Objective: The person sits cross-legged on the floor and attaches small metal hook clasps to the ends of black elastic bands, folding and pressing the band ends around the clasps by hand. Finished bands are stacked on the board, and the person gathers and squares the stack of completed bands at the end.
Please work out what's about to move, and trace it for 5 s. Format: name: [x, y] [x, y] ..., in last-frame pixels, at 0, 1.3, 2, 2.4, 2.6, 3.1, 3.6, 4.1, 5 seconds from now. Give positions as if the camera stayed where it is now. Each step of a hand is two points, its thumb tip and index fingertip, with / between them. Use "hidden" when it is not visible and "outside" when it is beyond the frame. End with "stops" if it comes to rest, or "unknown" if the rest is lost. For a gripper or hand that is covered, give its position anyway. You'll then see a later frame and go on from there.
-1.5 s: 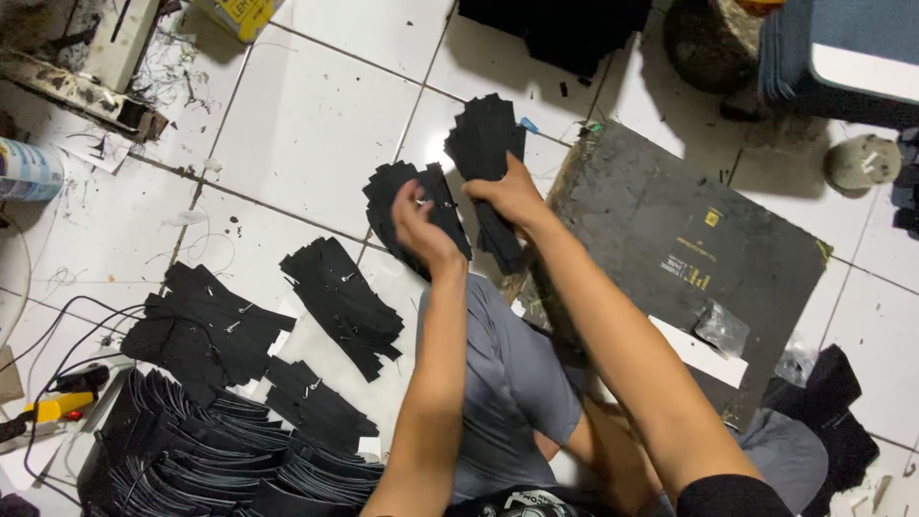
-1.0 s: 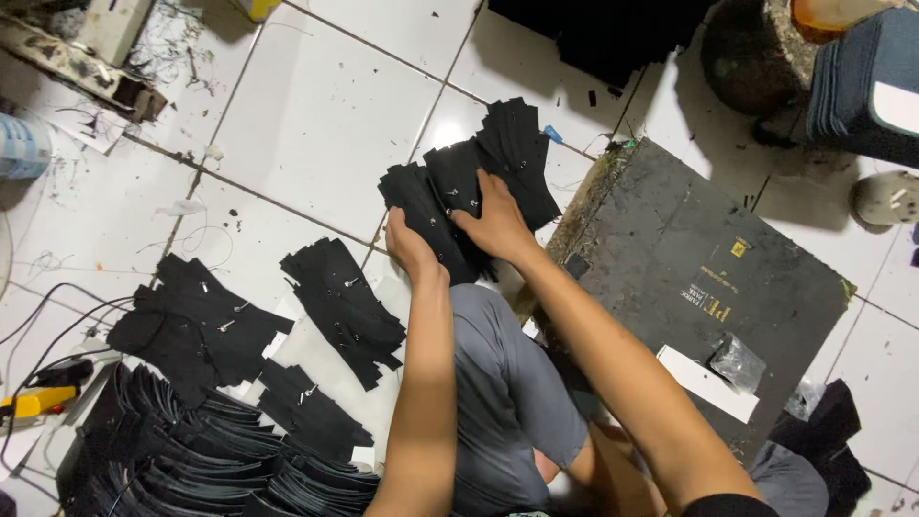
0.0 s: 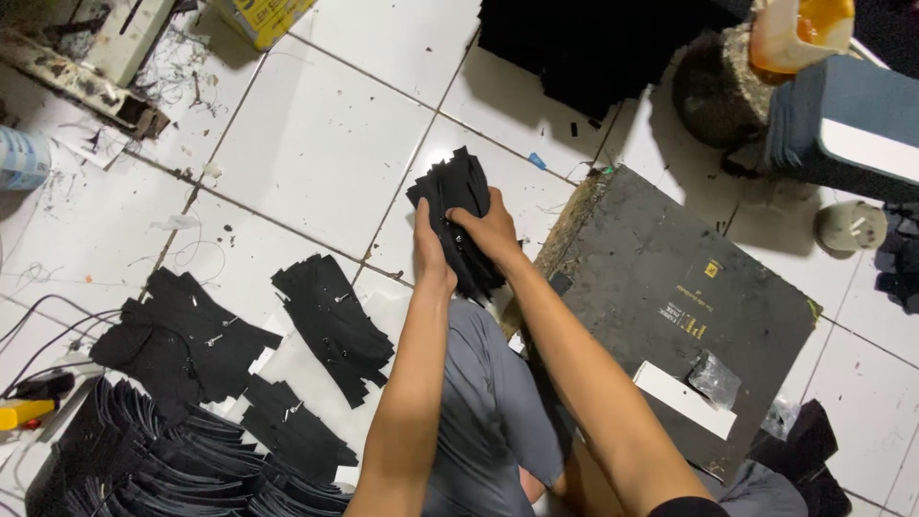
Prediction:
large stack of black elastic bands: [459, 215] [647, 327] [647, 335] [651, 328] [656, 330] [641, 325] stops
thin bundle of black elastic bands: hidden [473, 247] [473, 247] [473, 247] [473, 247] [473, 247] [449, 235] [574, 276] hidden
left hand: [422, 188]/[438, 197] [639, 323]/[636, 278] [595, 299]/[597, 261] [600, 296]/[611, 266] [620, 310]/[628, 279] [579, 280]/[568, 243] [453, 237]/[443, 238] [567, 278]/[554, 263] [617, 314]/[616, 286]
right hand: [447, 212]/[478, 191] [666, 341]/[695, 325] [670, 350]/[709, 332] [660, 348]/[699, 330] [649, 344]/[695, 329] [661, 351]/[715, 338] [664, 360]/[719, 344] [676, 368]/[733, 356] [683, 368]/[730, 352]

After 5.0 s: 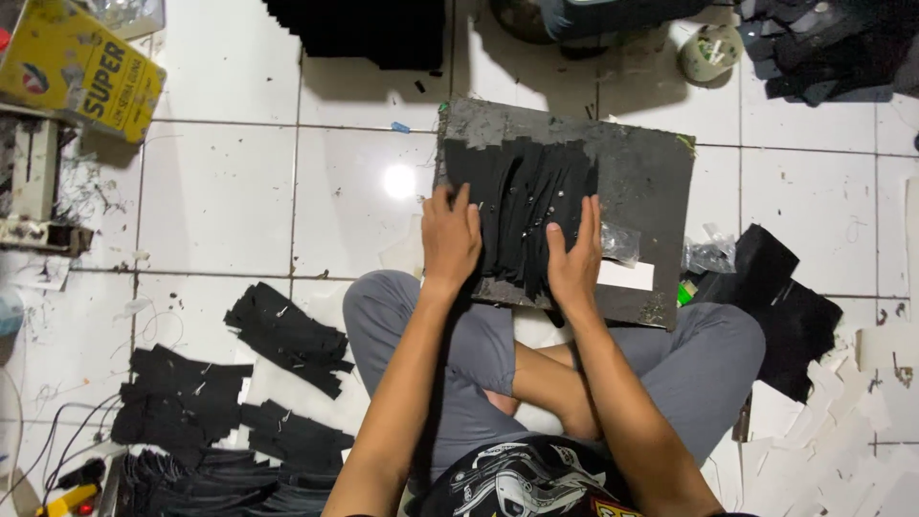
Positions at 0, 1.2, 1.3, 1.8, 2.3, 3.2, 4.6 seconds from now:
large stack of black elastic bands: [520, 215] [537, 200] stops
medium bunch of black elastic bands: [289, 336] [268, 322] [262, 324] [255, 310] [457, 246] hidden hidden
small bunch of black elastic bands: [294, 434] [294, 434] [294, 434] [294, 434] [294, 434] [294, 434] [287, 368]
left hand: [473, 208]/[468, 187] [248, 331]/[246, 329] [246, 335]/[246, 330] [231, 329]/[235, 318] [438, 284]/[419, 247] [495, 243]/[499, 211] [260, 378]/[256, 373]
right hand: [551, 227]/[584, 198] [252, 332]/[278, 297] [241, 340]/[270, 307] [240, 318]/[260, 315] [440, 261]/[447, 252] [613, 244]/[616, 232] [235, 368]/[261, 360]

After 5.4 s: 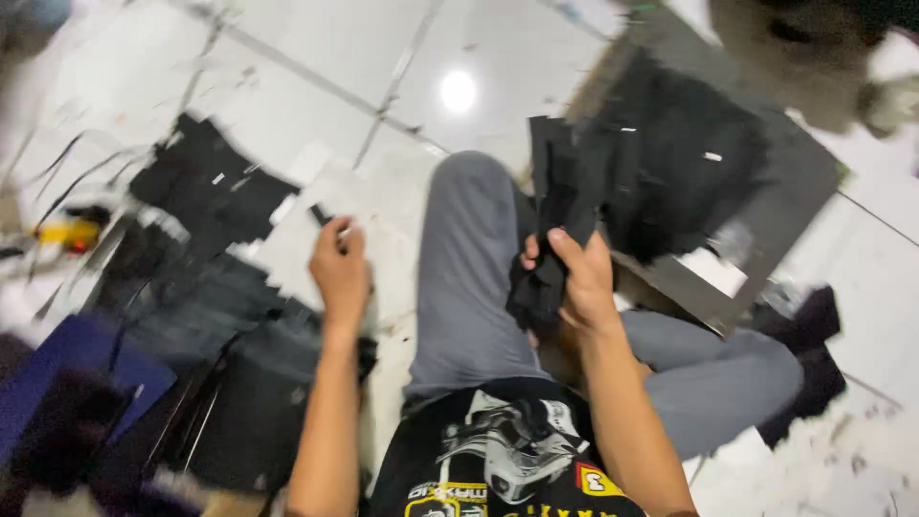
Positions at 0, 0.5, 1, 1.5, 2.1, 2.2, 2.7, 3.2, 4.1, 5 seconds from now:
small bunch of black elastic bands: [560, 223] [710, 234] hidden hidden hidden hidden hidden hidden hidden hidden
wide bunch of black elastic bands: [208, 187] [208, 187] [208, 187] [208, 187] [208, 187] [208, 187] [226, 203] [249, 200] [440, 179] [667, 263]
few loose black elastic bands: [327, 225] [343, 275] [391, 228] hidden hidden hidden hidden hidden hidden hidden
left hand: [356, 233]/[348, 222] [353, 282]/[341, 269] [394, 244]/[384, 224] [744, 272]/[779, 224] [553, 270]/[567, 239] [444, 253]/[430, 214] [262, 230]/[217, 244] [249, 202]/[204, 214] [445, 198]/[409, 153] [699, 272]/[695, 225]
right hand: [553, 233]/[556, 226] [716, 234]/[753, 218] [735, 300]/[753, 282] [751, 345]/[765, 330] [750, 336]/[767, 308] [690, 341]/[703, 313] [341, 279]/[334, 253] [243, 189]/[269, 159] [442, 198]/[435, 180] [750, 293]/[797, 277]

